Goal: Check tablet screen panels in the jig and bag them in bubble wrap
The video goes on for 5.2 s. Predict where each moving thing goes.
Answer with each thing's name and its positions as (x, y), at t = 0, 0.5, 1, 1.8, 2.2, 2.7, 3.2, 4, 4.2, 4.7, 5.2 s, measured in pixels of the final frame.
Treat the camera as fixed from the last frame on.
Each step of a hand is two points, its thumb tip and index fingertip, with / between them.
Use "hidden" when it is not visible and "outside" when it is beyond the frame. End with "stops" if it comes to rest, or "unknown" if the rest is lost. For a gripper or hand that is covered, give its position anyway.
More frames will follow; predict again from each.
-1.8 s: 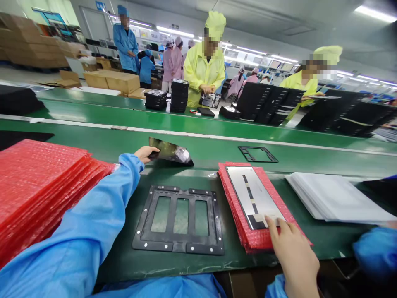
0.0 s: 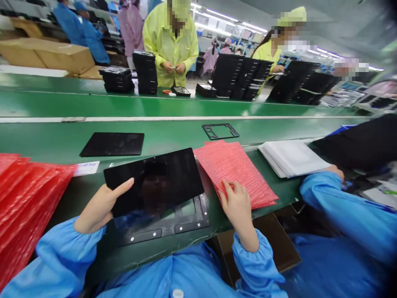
black tablet screen panel: (155, 183) (154, 189) (156, 190) (160, 189) (163, 186) (170, 181) (172, 181) (189, 163) (189, 163) (170, 187) (162, 202)
black plastic tablet frame: (220, 131) (220, 131) (220, 131) (220, 131) (220, 131) (204, 126) (187, 131) (150, 196) (159, 198) hidden hidden
red bubble wrap bags: (234, 173) (240, 173) (242, 174) stops
left hand: (136, 180)/(137, 174) (137, 181)/(139, 178) (139, 181)/(140, 179) (142, 172)/(149, 172) (162, 137)/(163, 144) (194, 131)/(182, 124) (164, 125)/(164, 130) (122, 197)/(124, 183) (129, 199)/(131, 187) (120, 184)/(143, 184) (137, 200)/(136, 188)
right hand: (222, 190)/(223, 181) (233, 182)/(233, 176) (224, 182)/(229, 176) (193, 186)/(189, 180) (198, 183)/(194, 179) (207, 179)/(200, 172) (206, 181)/(201, 173) (210, 178)/(206, 172) (212, 176)/(207, 172) (201, 186)/(200, 177) (189, 197)/(196, 180)

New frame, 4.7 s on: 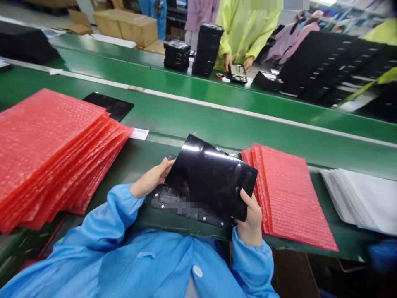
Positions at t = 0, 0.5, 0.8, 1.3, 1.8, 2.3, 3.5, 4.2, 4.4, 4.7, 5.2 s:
black tablet screen panel: (211, 178) (184, 188) (183, 187) (187, 187) (188, 186) (198, 182) (213, 192) (198, 170) (200, 168) (205, 171) (253, 140)
left hand: (168, 158)/(183, 164) (174, 176)/(175, 165) (173, 176)/(173, 166) (172, 178)/(169, 166) (172, 179)/(172, 169) (171, 177)/(172, 168) (175, 175)/(176, 163) (151, 157)/(154, 146) (152, 156)/(155, 146) (171, 170)/(172, 161) (195, 147)/(197, 140)
right hand: (240, 189)/(240, 178) (222, 193)/(233, 180) (221, 193)/(230, 181) (220, 195)/(230, 185) (221, 195)/(231, 187) (219, 194)/(222, 181) (210, 172)/(208, 163) (226, 197)/(218, 187) (226, 197)/(216, 190) (237, 192)/(225, 185) (234, 187)/(232, 179)

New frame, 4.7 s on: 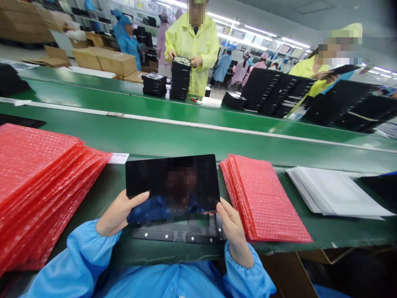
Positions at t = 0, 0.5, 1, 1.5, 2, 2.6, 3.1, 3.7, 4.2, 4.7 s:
black tablet screen panel: (172, 188) (188, 161) (180, 141) (176, 147) stops
red bubble wrap bags: (268, 199) (268, 199) (268, 199) (268, 199) (256, 193) (245, 192) (230, 191) (216, 196) (237, 196) (242, 198)
left hand: (151, 192)/(152, 182) (173, 165)/(174, 159) (168, 130)/(167, 132) (194, 153)/(192, 147) (238, 181)/(238, 184) (243, 181)/(245, 185) (220, 179)/(222, 175) (201, 170)/(209, 175) (216, 182)/(216, 181) (209, 178)/(210, 179)
right hand: (217, 203)/(207, 198) (216, 199)/(214, 191) (213, 200)/(209, 194) (215, 203)/(212, 196) (265, 200)/(279, 189) (248, 194)/(263, 183) (247, 194)/(249, 182) (239, 203)/(232, 197) (268, 209)/(264, 197) (272, 215)/(268, 205)

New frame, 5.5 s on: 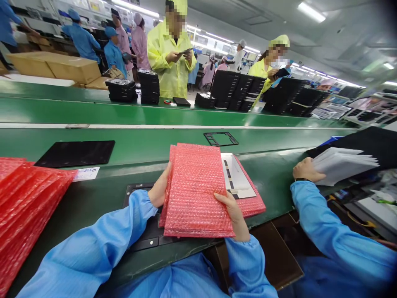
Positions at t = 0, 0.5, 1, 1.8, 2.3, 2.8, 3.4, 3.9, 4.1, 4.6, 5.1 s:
black plastic tablet frame: (221, 138) (221, 138) (221, 138) (221, 138) (221, 138) (221, 138) (196, 135) (181, 136) (169, 136) (145, 183) (163, 204)
red bubble wrap bags: (196, 190) (86, 196) hidden (24, 173) stops
black tablet screen panel: hidden (193, 190) (190, 193) (166, 227) (164, 192) (167, 183) (172, 188) (176, 179) (181, 175) (195, 165) (194, 164)
right hand: (215, 194)/(212, 187) (206, 185)/(206, 178) (199, 194)/(199, 181) (172, 217)/(164, 209) (193, 206)/(195, 190) (197, 184)/(193, 182) (199, 190)/(200, 180) (204, 183)/(200, 181) (204, 181)/(201, 180) (212, 179)/(207, 179) (206, 190)/(211, 179)

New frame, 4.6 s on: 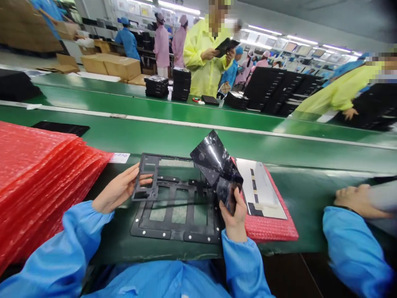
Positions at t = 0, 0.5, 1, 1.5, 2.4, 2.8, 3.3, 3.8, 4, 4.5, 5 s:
black plastic tablet frame: (172, 180) (182, 204) hidden hidden hidden hidden hidden hidden hidden hidden hidden
black tablet screen panel: (217, 168) (216, 167) (184, 202) (182, 205) (182, 207) (180, 207) (177, 206) (175, 204) (176, 205) (173, 202) (167, 190)
left hand: (141, 171)/(147, 162) (152, 193)/(152, 183) (149, 183)/(162, 182) (154, 197)/(155, 185) (154, 200)/(153, 189) (153, 199)/(153, 190) (153, 205)/(155, 189) (157, 212)/(155, 188) (156, 207)/(154, 186) (153, 192)/(155, 185) (134, 182)/(143, 177)
right hand: (234, 187)/(228, 185) (226, 197)/(233, 187) (210, 201)/(210, 191) (204, 207)/(213, 192) (203, 209)/(214, 197) (203, 211)/(214, 197) (200, 217)/(204, 197) (189, 210)/(193, 190) (173, 197)/(178, 187) (199, 188)/(197, 188) (206, 212)/(204, 194)

